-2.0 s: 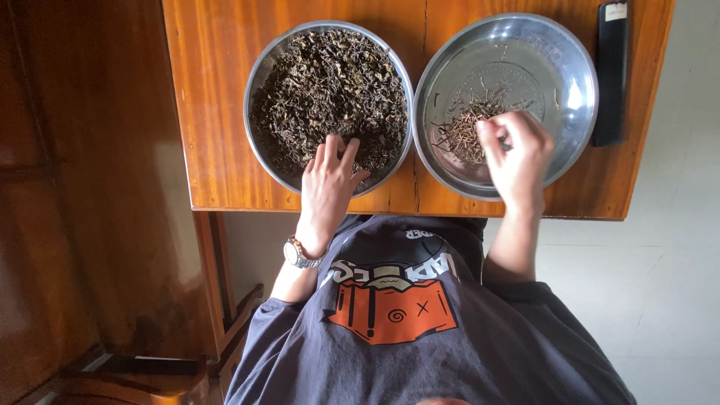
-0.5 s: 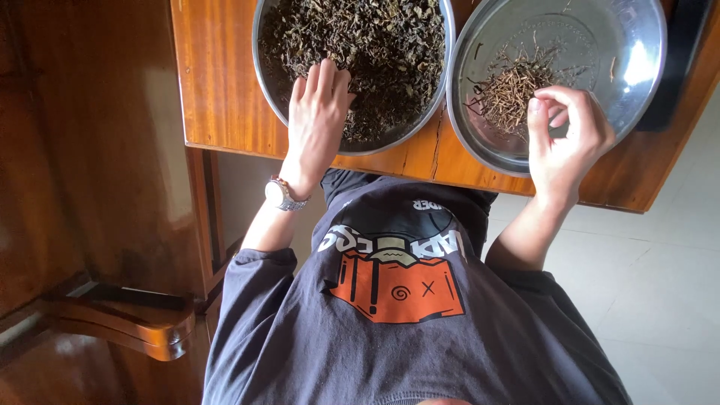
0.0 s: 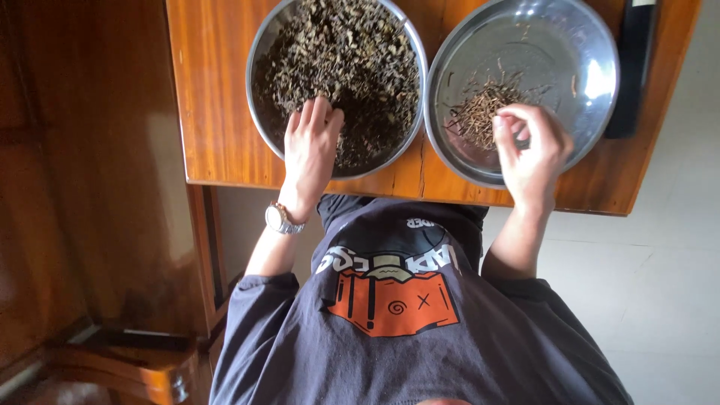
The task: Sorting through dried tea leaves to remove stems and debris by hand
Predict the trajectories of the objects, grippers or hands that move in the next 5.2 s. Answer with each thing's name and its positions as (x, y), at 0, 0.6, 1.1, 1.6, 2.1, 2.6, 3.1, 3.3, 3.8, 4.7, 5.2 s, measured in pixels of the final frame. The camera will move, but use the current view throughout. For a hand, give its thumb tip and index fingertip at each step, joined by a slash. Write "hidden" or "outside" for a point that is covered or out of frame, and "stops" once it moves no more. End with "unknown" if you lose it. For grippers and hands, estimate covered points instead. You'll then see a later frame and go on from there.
thin brown tea stem: hidden hidden hidden hidden hidden hidden hidden hidden (375, 119) (368, 123) (382, 136)
left hand: (339, 124)/(335, 128) (355, 129)/(355, 132) (389, 143)/(382, 139) (359, 162)/(354, 151) (371, 120)/(366, 117) (364, 121)/(368, 113) (362, 127)/(368, 124) (361, 122)/(366, 121) (366, 127)/(370, 130) (362, 128)/(363, 125) (379, 139)/(382, 133)
right hand: (502, 112)/(502, 112) (395, 126)/(395, 123) (385, 136)/(391, 137) (498, 112)/(494, 111) (521, 112)/(519, 117) (518, 113)/(520, 117) (512, 114)/(514, 114) (498, 113)/(497, 113) (383, 120)/(385, 113) (376, 123)/(376, 120) (378, 136)/(388, 132)

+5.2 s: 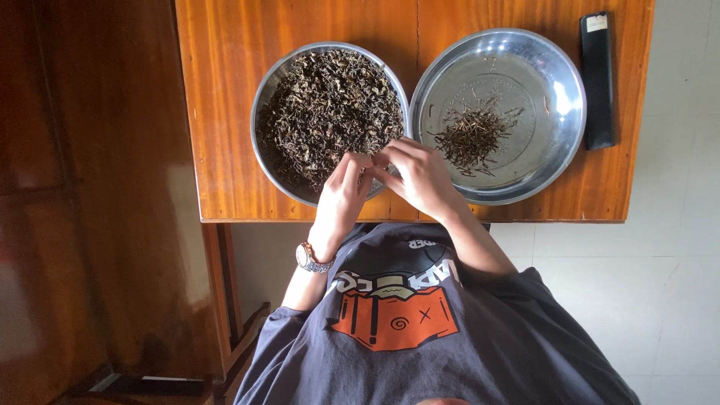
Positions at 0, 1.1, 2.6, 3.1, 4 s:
left hand: (370, 171)/(371, 165) (351, 164)/(333, 128) (303, 136)/(303, 139) (391, 162)/(390, 166) (363, 161)/(359, 164)
right hand: (368, 168)/(378, 163) (455, 142)/(460, 142) (468, 138)/(469, 138) (406, 156)/(412, 155) (457, 150)/(460, 153)

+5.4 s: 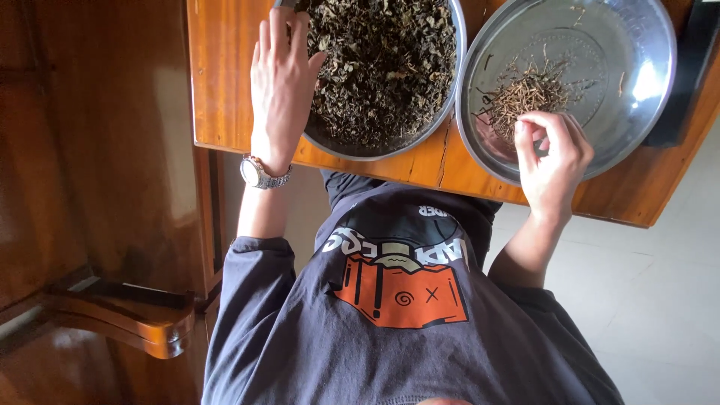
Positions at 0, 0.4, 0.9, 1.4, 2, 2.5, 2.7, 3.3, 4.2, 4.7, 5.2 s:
pile of dried tea leaves: (371, 62) (375, 61) (378, 51) (374, 58) (374, 59) (378, 56) (379, 52) stops
left hand: (323, 50)/(302, 16) (381, 72)/(338, 5) (356, 65)/(359, 17) (348, 53)/(351, 3) (358, 70)/(346, 56) (364, 59)/(353, 64) (363, 65)/(354, 68) (384, 96)/(383, 96) (387, 107)/(385, 105) (387, 108)/(386, 107) (381, 114)/(381, 113)
right hand: (526, 119)/(523, 122) (524, 118)/(522, 120) (522, 119)/(521, 121) (526, 121)/(523, 122) (524, 122)/(522, 122) (520, 121)/(523, 122) (521, 117)/(521, 117) (410, 100)/(412, 89) (399, 105)/(396, 97) (403, 100)/(399, 95) (394, 109)/(395, 100)

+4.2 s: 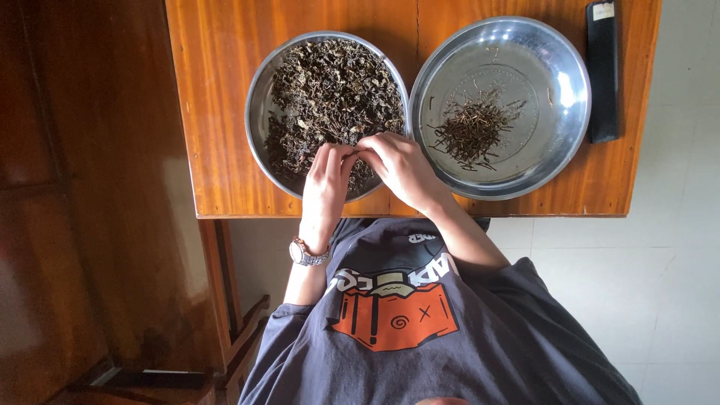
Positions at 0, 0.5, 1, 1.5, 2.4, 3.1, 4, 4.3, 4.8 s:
left hand: (354, 157)/(351, 155) (353, 158)/(352, 157) (349, 163)/(348, 162) (349, 158)/(347, 155) (322, 141)/(320, 142) (324, 136)/(320, 140) (328, 136)/(326, 132) (332, 139)/(328, 138) (352, 143)/(329, 128)
right hand: (363, 153)/(359, 147) (364, 149)/(359, 145) (358, 157)/(358, 150) (410, 147)/(408, 142) (474, 139)/(471, 136) stops

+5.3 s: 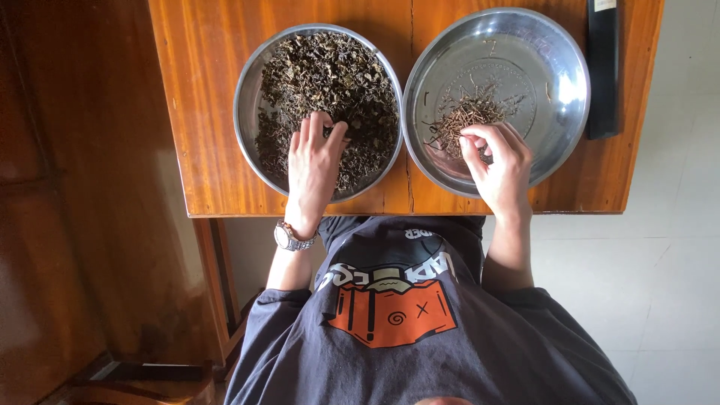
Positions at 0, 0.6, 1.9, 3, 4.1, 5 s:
pile of dried tea leaves: (326, 109) (326, 107) (326, 107) (325, 115) (332, 112) (300, 112)
left hand: (346, 138)/(343, 133) (338, 130)/(336, 129) (330, 128)/(327, 129) (315, 115)/(327, 108) (333, 121)/(333, 114) (324, 139)/(319, 135)
right hand: (465, 136)/(465, 133) (466, 135)/(463, 133) (465, 136)/(463, 132) (469, 140)/(470, 139) (472, 140)/(470, 137) (333, 152)/(339, 138)

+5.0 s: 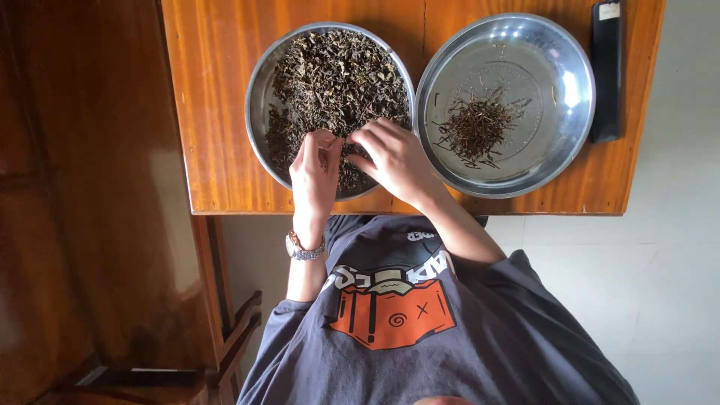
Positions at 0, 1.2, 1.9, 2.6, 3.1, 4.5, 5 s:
pile of dried tea leaves: (339, 107) (339, 107) (339, 107) (339, 107) (339, 107) (352, 113) (344, 115)
left hand: (338, 142)/(333, 138) (355, 149)/(350, 137) (291, 258)/(305, 256) (295, 204)/(316, 215) (274, 178)/(285, 184) (341, 146)/(325, 114) (338, 149)/(327, 129)
right hand: (346, 155)/(353, 141) (358, 155)/(364, 150) (489, 122)/(491, 125) (493, 121)/(491, 122) (494, 125)/(492, 125) (388, 139)/(394, 105) (369, 130)/(361, 98)

